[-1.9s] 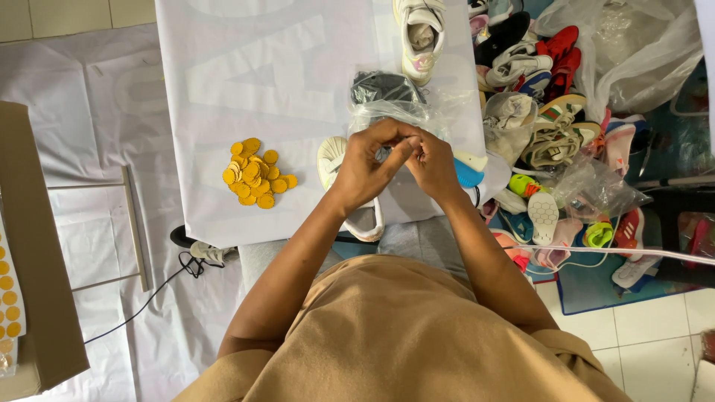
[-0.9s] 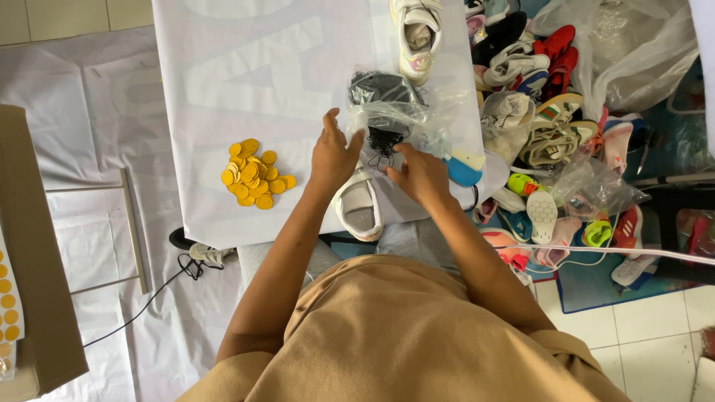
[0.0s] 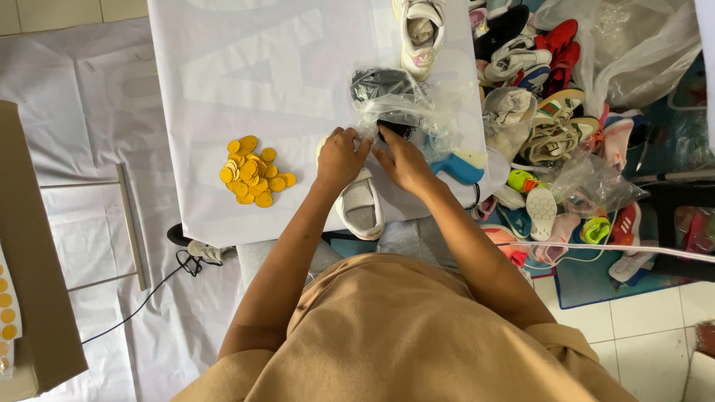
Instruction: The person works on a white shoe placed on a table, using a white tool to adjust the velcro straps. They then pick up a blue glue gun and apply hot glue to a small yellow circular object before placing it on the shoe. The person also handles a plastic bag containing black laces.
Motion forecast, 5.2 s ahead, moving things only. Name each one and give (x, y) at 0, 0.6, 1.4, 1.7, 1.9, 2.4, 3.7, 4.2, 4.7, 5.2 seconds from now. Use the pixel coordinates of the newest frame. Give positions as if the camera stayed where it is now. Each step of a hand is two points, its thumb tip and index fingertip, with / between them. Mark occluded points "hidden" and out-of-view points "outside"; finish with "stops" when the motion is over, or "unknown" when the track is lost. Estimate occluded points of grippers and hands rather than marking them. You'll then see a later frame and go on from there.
blue and white tagging gun: (460, 166) (460, 166) (460, 166) (460, 166) (460, 166) (460, 166) (415, 192) (400, 218) (330, 222) (305, 236)
left hand: (367, 142)/(357, 140) (363, 148)/(349, 138) (358, 141)/(363, 133) (360, 140)/(376, 133) (387, 147)/(405, 134) (385, 158)/(396, 147) (338, 220)/(340, 193) (316, 205)/(322, 193) (244, 187)/(240, 177) (238, 172)/(241, 163)
right hand: (377, 147)/(380, 125) (399, 163)/(400, 141) (405, 158)/(415, 132) (398, 166)/(404, 140) (384, 176)/(389, 145) (424, 154)/(421, 145) (420, 206)/(442, 189) (404, 238)/(397, 228) (319, 243)/(318, 225) (295, 261)/(298, 241)

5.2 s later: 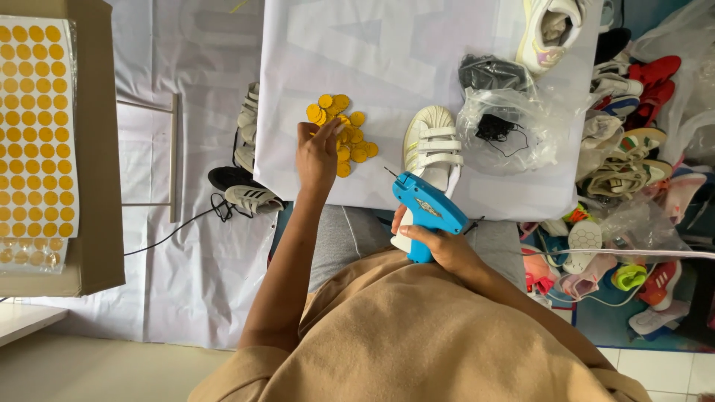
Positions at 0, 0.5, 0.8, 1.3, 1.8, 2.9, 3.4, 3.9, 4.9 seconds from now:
blue and white tagging gun: (426, 211) (423, 216) (429, 228) (432, 236) (433, 236) (431, 242) (429, 243) stops
small yellow round tag: (338, 125) (345, 139) (376, 162) (382, 171) (377, 171) (395, 179) (386, 177) (388, 180) (395, 184)
left hand: (333, 131)/(337, 122) (343, 142)/(349, 127) (377, 165)/(369, 144) (384, 178)/(379, 162) (378, 175)/(381, 162) (390, 183)/(392, 175) (388, 182)/(389, 168) (392, 185)/(393, 177) (396, 191)/(394, 184)
right hand: (394, 233)/(396, 214) (395, 238)/(395, 222) (397, 243)/(396, 225) (401, 248)/(401, 230) (401, 247)/(402, 231) (397, 250)/(404, 229) (397, 251)/(404, 230) (398, 250)/(406, 232) (401, 244)/(409, 232)

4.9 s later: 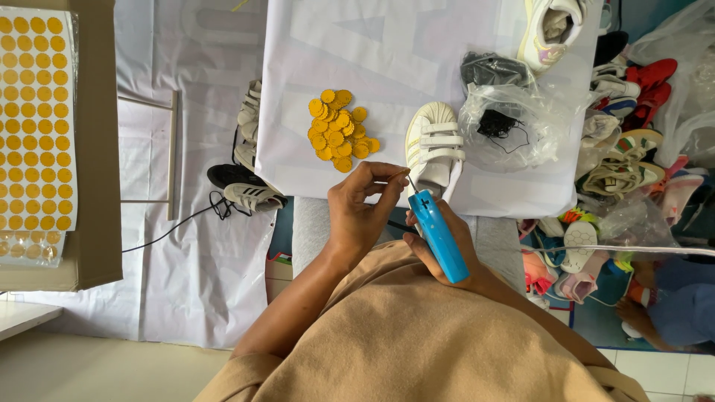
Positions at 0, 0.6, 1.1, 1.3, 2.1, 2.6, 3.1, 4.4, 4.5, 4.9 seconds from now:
blue and white tagging gun: (438, 236) (438, 236) (440, 237) (440, 236) (440, 237) (441, 238) (440, 238) (451, 233) (452, 233) (457, 228)
left hand: (402, 179)/(400, 173) (400, 180)/(401, 173) (401, 180)/(401, 174) (400, 180)/(399, 173) (399, 179)/(399, 171) (400, 180)/(399, 174) (399, 181)/(399, 175) (406, 193)/(413, 196) (404, 193)/(412, 194) (409, 192)/(415, 190)
right hand: (405, 234)/(414, 222) (405, 234)/(413, 223) (406, 234)/(412, 223) (405, 234)/(412, 222) (407, 235)/(414, 223) (406, 235)/(413, 224) (405, 236)/(412, 223) (401, 239)/(404, 234) (401, 238)/(404, 232) (405, 235)/(408, 226)

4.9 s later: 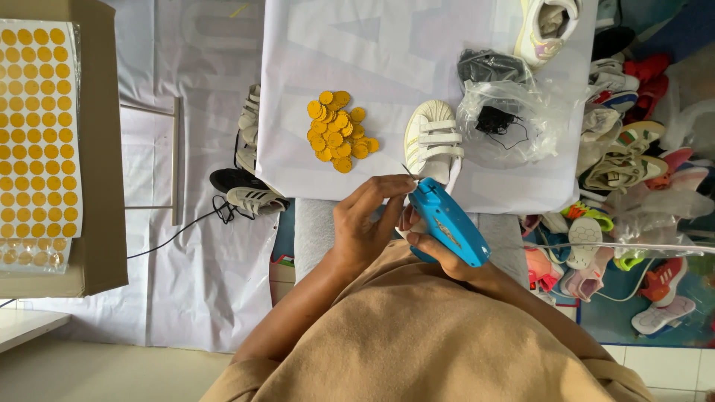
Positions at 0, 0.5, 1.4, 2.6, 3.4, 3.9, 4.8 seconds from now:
blue and white tagging gun: (447, 222) (513, 211) (601, 163) (664, 167) stops
small yellow round tag: hidden (392, 156) (452, 170) (474, 185) hidden hidden (465, 178)
clear plastic bag of black laces: (502, 106) (502, 106) (502, 106) (502, 106) (502, 106) (502, 106) (511, 94)
single black lace: hidden hidden hidden hidden (511, 160) (479, 177) (469, 164)
left hand: (404, 190)/(411, 188) (387, 162)/(384, 157) (451, 170)/(450, 167) (480, 185)/(481, 181) (481, 182)/(495, 177) (481, 164)/(481, 169) (470, 172)/(474, 178)
right hand: (403, 234)/(406, 224) (428, 223)/(433, 208) (545, 195)/(569, 172) (497, 152)/(500, 146) (532, 158)/(529, 154) (491, 186)/(483, 183) (493, 114)/(492, 112)

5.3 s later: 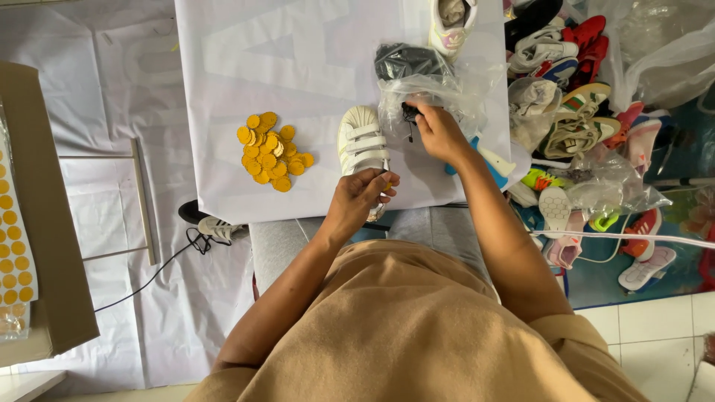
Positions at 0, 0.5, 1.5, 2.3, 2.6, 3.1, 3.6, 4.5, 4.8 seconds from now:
small yellow round tag: (387, 183) (391, 178) (389, 183) (392, 181) (388, 183) (370, 162) hidden hidden hidden
clear plastic bag of black laces: (422, 89) (422, 95) (415, 93) (414, 95) (406, 93) (414, 96) stops
left hand: (388, 175)/(397, 179) (387, 166)/(401, 169) (387, 171)/(399, 177) (389, 171)/(401, 176) (388, 173)/(399, 176) (360, 158)/(380, 151) (378, 175)/(394, 167) (381, 180)/(395, 169) (382, 180)/(395, 169)
right hand: (417, 119)/(408, 105) (410, 176)/(403, 147) (408, 72)/(422, 59) (419, 103)/(422, 67) (422, 78)/(410, 56) (406, 130)/(424, 91) (377, 209)/(371, 203) (368, 210)/(361, 211) (372, 210)/(366, 213)

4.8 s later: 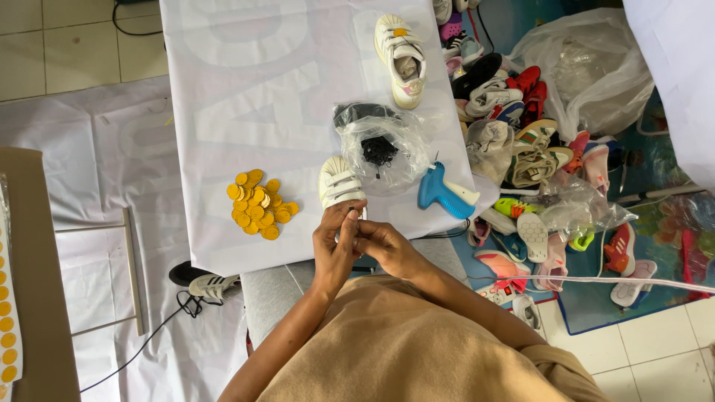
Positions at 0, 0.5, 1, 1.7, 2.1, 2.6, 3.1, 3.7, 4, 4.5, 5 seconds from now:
small yellow round tag: hidden hidden hidden (325, 197) (299, 193) (316, 201) (346, 201) (356, 212) (357, 212) (357, 216) (357, 219)
single black lace: hidden (359, 211) (359, 213) (361, 192) (363, 180) (374, 182) (367, 199) (362, 215) stops
left hand: (354, 212)/(364, 202) (355, 213)/(367, 204) (354, 214)/(367, 204) (314, 190)/(332, 183) (291, 189)/(302, 180) (316, 198)/(320, 190) (346, 204)/(343, 191) (354, 214)/(361, 203) (352, 217)/(362, 205) stops
right hand: (350, 242)/(344, 245) (355, 231)/(349, 228) (354, 238)/(348, 242) (396, 195)/(389, 197) (419, 177)/(412, 179) (454, 162)/(454, 166) (380, 208)/(380, 205) (363, 217)/(362, 219) (362, 216)/(362, 219) (365, 218)/(363, 222) (365, 220)/(364, 225)

